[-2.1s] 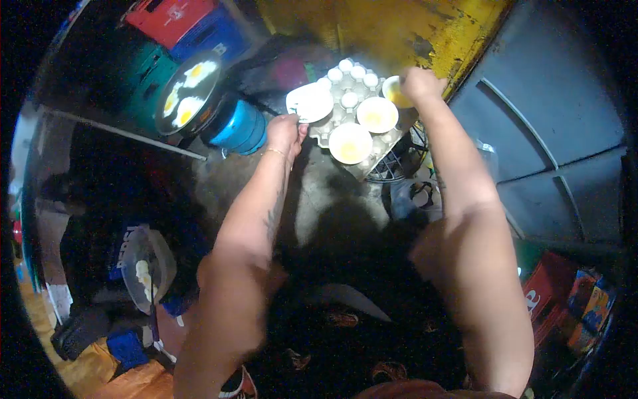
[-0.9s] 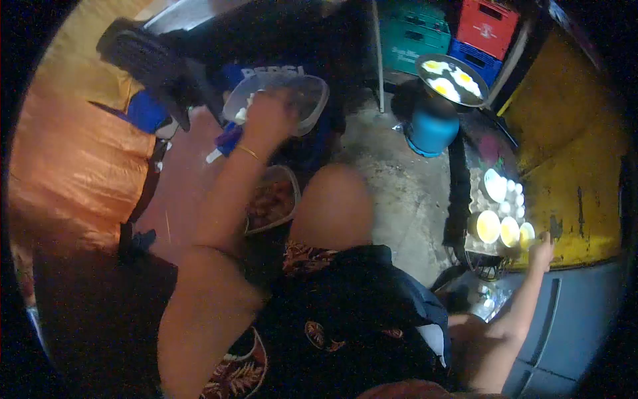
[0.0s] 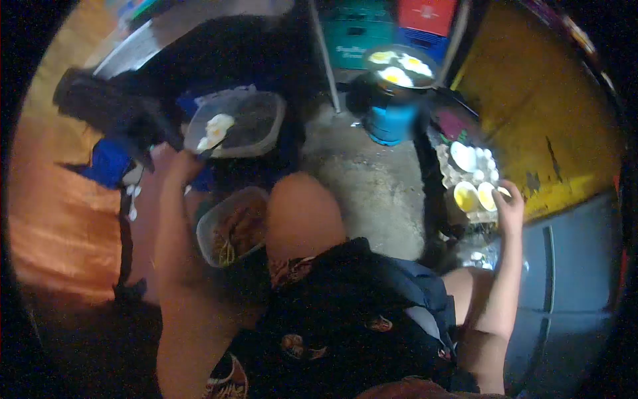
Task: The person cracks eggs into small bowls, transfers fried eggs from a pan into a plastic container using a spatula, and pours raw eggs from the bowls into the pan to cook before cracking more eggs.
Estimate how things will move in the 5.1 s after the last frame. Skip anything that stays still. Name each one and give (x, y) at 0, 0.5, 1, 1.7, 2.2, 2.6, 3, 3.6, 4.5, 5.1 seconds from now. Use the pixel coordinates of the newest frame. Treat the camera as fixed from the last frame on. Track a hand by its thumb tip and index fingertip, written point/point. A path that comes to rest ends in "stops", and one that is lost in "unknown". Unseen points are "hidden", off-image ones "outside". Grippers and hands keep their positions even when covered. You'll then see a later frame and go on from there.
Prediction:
metal spatula with purple handle: (206, 153) (276, 120) (352, 62) (357, 62) (361, 60) (361, 63) (364, 59) (373, 71) (386, 76) (378, 78)
oval fried egg: (382, 58) (382, 58) (382, 58) (382, 58) (382, 58) (386, 58) hidden hidden (398, 62) (398, 62)
left hand: (200, 161)/(194, 157) (231, 150)/(223, 153) (330, 97)/(333, 77) (337, 55)/(343, 56) (333, 57)/(340, 55) (331, 60)/(339, 56) (342, 74)/(342, 60) (362, 86)/(358, 77) (377, 86)/(376, 80) (369, 89)/(368, 87)
right hand: (495, 192)/(500, 183) (484, 204)/(491, 193) (491, 224)/(499, 211) (494, 233)/(502, 219) (488, 234)/(494, 219) (483, 233)/(489, 218) (483, 232)/(489, 217) (485, 236)/(490, 220) stops

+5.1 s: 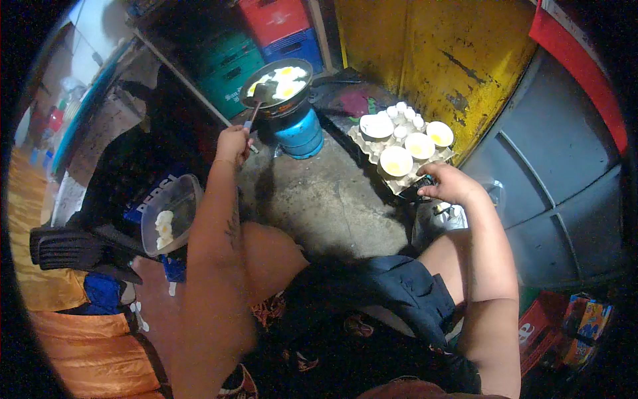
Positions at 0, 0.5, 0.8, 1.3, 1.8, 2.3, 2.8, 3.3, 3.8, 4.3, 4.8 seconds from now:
metal spatula with purple handle: (256, 110) (252, 108) (258, 106) (249, 106) (257, 95) (268, 88) (272, 90) (255, 93) (252, 104) (266, 97) (275, 84)
left hand: (246, 128)/(246, 126) (246, 129)/(238, 122) (250, 126)/(250, 123) (245, 130)/(236, 124) (252, 114)/(249, 113) (268, 102)/(265, 108) (269, 103)/(264, 104) (254, 113)/(248, 110) (248, 127)/(242, 125) (258, 104)/(260, 108) (269, 90)/(261, 85)

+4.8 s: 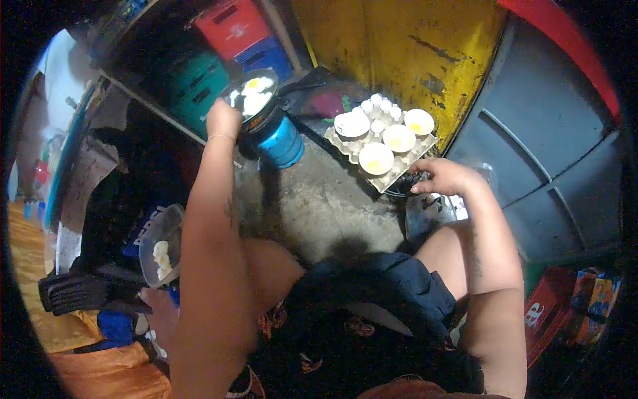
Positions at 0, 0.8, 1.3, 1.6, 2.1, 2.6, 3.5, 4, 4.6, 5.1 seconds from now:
metal spatula with purple handle: (238, 103) (217, 147) (216, 148) (214, 136) (212, 137) (215, 134) (218, 130) (230, 110) (233, 108) (214, 119)
left hand: (232, 110)/(224, 106) (192, 178)/(193, 162) (192, 177)/(193, 162) (193, 168)/(192, 153) (192, 170)/(191, 154) (191, 167)/(194, 155) (213, 152)/(212, 151) (221, 112)/(224, 116) (222, 112)/(216, 108) (219, 147)/(212, 143)
right hand: (416, 192)/(413, 171) (412, 193)/(410, 174) (416, 196)/(415, 177) (416, 197)/(415, 176) (416, 197)/(415, 177) (417, 197)/(416, 176) (413, 199)/(414, 181) (413, 199)/(413, 179) (418, 194)/(416, 174) (395, 187)/(396, 171)

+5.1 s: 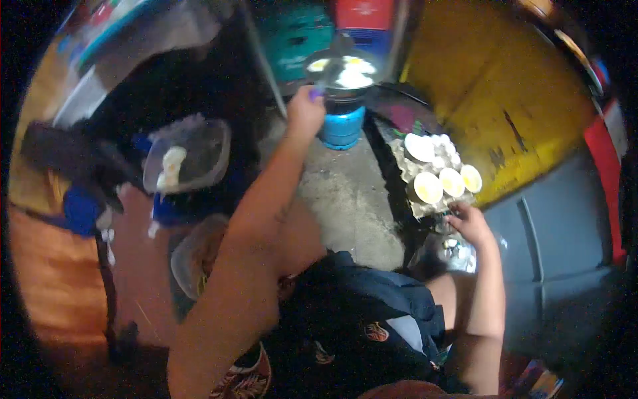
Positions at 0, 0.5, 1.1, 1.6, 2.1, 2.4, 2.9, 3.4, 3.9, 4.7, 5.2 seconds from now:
metal spatula with purple handle: (330, 70) (298, 67) (277, 70) (275, 61) (304, 83) (297, 79) (299, 78) (316, 86) (322, 87) (317, 81) (323, 86)
clear plastic container of fried eggs: (186, 157) (186, 157) (183, 161) (245, 143) (408, 170) (448, 180) (462, 183) (469, 186) stops
left hand: (319, 97)/(313, 89) (303, 96)/(298, 93) (284, 98)/(279, 95) (276, 92)/(270, 87) (284, 99)/(278, 94) (274, 81)/(268, 79) (272, 83)/(271, 78) (288, 94)/(289, 89) (300, 96)/(298, 88) (294, 90)/(290, 80) (300, 95)/(297, 85)
right hand: (445, 220)/(450, 208) (270, 165)/(269, 162) (212, 180)/(215, 167) (301, 162)/(298, 153) (456, 217)/(445, 211) (482, 236)/(473, 231) (491, 245)/(483, 237) (494, 245)/(487, 238) (496, 247)/(492, 241) (495, 246)/(491, 239) (493, 245)/(486, 233)

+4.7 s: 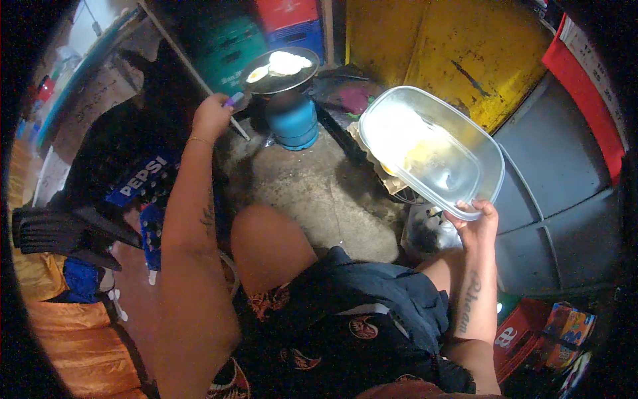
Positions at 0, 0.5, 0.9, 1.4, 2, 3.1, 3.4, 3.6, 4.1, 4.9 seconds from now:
metal spatula with purple handle: (251, 92) (257, 95) (256, 93) (238, 76) (241, 77) (356, 151) (357, 152) (356, 150) (361, 149) (361, 169)
clear plastic container of fried eggs: (431, 152) (427, 152) (425, 155) (419, 155) (417, 155) (412, 162) (413, 163) (416, 164) (418, 166) (413, 168)
round fried egg: (285, 66) (289, 70) (287, 68) (272, 40) (269, 41) (400, 140) (400, 141) (397, 141) (400, 155) (390, 155)
left hand: (231, 108)/(226, 100) (237, 111)/(232, 102) (235, 111)/(230, 103) (222, 98)/(216, 92) (221, 104)/(215, 97) (308, 169)/(311, 153) (310, 167)/(313, 151) (310, 169)/(312, 153) (312, 168)/(315, 152) (290, 177)/(309, 165)
right hand: (477, 202)/(471, 195) (474, 201)/(465, 191) (470, 202)/(460, 193) (466, 202)/(456, 196) (463, 200)/(452, 200) (453, 200)/(446, 201) stops

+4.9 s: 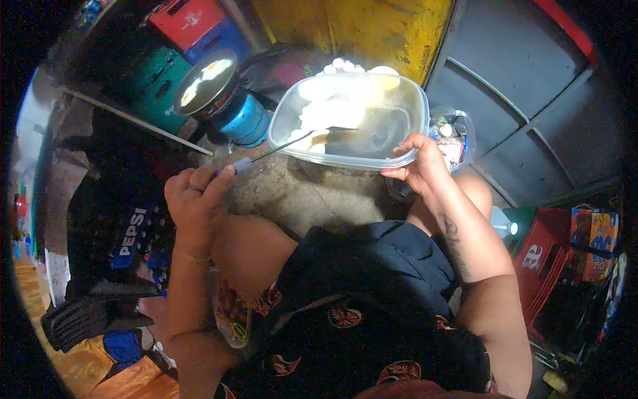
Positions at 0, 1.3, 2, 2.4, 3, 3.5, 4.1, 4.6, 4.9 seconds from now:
metal spatula with purple handle: (284, 147) (227, 110) (175, 117) (178, 111) (182, 107) (182, 104) (199, 106) (198, 109) (193, 114)
clear plastic container of fried eggs: (349, 120) (335, 119) (333, 118) (334, 113) (341, 111) (335, 111) (340, 112) (339, 114) (336, 116)
round fried egg: (334, 114) (312, 103) (308, 102) (309, 99) (314, 97) (309, 96) (311, 99) (311, 100) (307, 102)
oval fried egg: (190, 93) (190, 93) (190, 93) (190, 94) (189, 90) (193, 78) (214, 79) stops
left hand: (222, 184)/(228, 167) (202, 167)/(202, 160) (155, 133)/(149, 135) (166, 124)/(165, 125) (175, 129)/(174, 130) (175, 134)/(170, 138) (193, 139)/(188, 139) (194, 142)/(187, 143) (191, 143)/(185, 146)
right hand: (405, 139)/(399, 142) (401, 136)/(390, 140) (400, 134)/(387, 137) (404, 132)/(393, 135) (406, 131)/(395, 134) (403, 132)/(391, 133) (406, 133)/(395, 137) stops

